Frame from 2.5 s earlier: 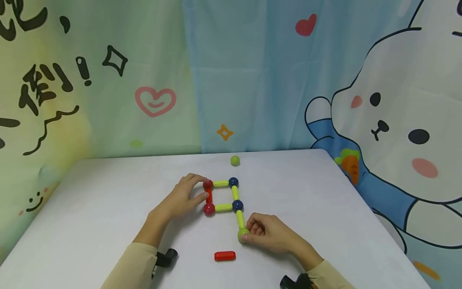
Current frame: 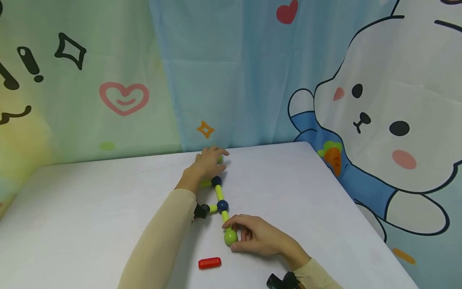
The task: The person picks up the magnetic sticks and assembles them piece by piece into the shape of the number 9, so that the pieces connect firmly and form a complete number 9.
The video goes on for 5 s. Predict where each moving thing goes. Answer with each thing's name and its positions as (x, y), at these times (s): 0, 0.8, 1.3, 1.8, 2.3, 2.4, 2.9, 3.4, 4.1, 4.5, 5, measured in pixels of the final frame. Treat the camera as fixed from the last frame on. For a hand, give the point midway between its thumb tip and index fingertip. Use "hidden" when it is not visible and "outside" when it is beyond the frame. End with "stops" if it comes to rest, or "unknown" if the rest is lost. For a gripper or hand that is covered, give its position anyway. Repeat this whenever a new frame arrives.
green magnetic ball: (220, 160) (214, 158) (214, 156) (206, 160) (187, 173) (182, 177) (172, 196) (169, 209) (171, 218) (173, 222) (174, 223)
left hand: (233, 160) (223, 158) (225, 157) (218, 161) (199, 175) (195, 178) (185, 197) (181, 208) (183, 217) (186, 221) (187, 221)
right hand: (233, 234) (232, 234) (231, 233) (229, 233) (225, 232) stops

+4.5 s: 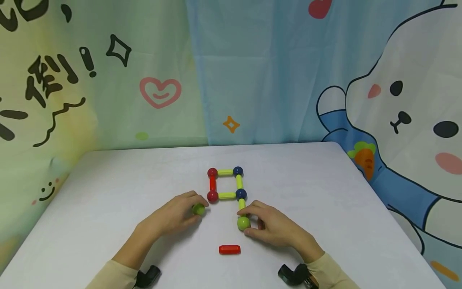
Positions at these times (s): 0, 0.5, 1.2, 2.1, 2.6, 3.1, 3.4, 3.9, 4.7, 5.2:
red magnetic stick: (230, 250) (230, 250) (230, 250) (230, 250) (230, 250) (230, 250) (230, 250) (229, 249) (229, 243) (224, 234)
left hand: (211, 210) (211, 211) (209, 212) (222, 228) (226, 235) (231, 242) (233, 245) (237, 248) (234, 241) (230, 231)

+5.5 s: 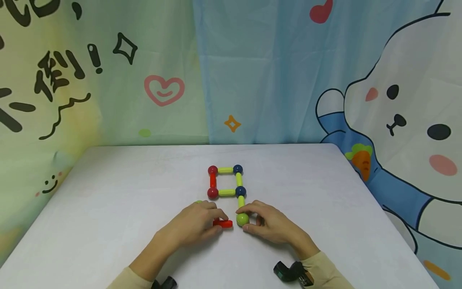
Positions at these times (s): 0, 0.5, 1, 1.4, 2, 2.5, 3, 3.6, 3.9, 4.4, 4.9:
green magnetic ball: (200, 208) (200, 208) (200, 208) (200, 208) (200, 208) (200, 208) (200, 209) (198, 211) (201, 215) (205, 218) (209, 219)
left hand: (229, 222) (231, 220) (232, 220) (232, 219) (226, 215) (218, 210) (212, 209) (209, 213) (210, 215) (215, 218) (219, 217)
right hand: (245, 218) (245, 218) (245, 218) (245, 218) (243, 215) (238, 213) (229, 216) (230, 221) (232, 220) stops

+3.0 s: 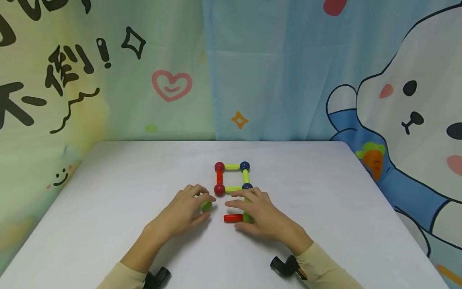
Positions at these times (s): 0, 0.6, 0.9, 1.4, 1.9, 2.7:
green magnetic ball: (206, 206) (205, 208) (207, 212) (212, 215) (216, 216) (218, 218)
left hand: (218, 206) (216, 210) (217, 212) (222, 215) (225, 214) (227, 216)

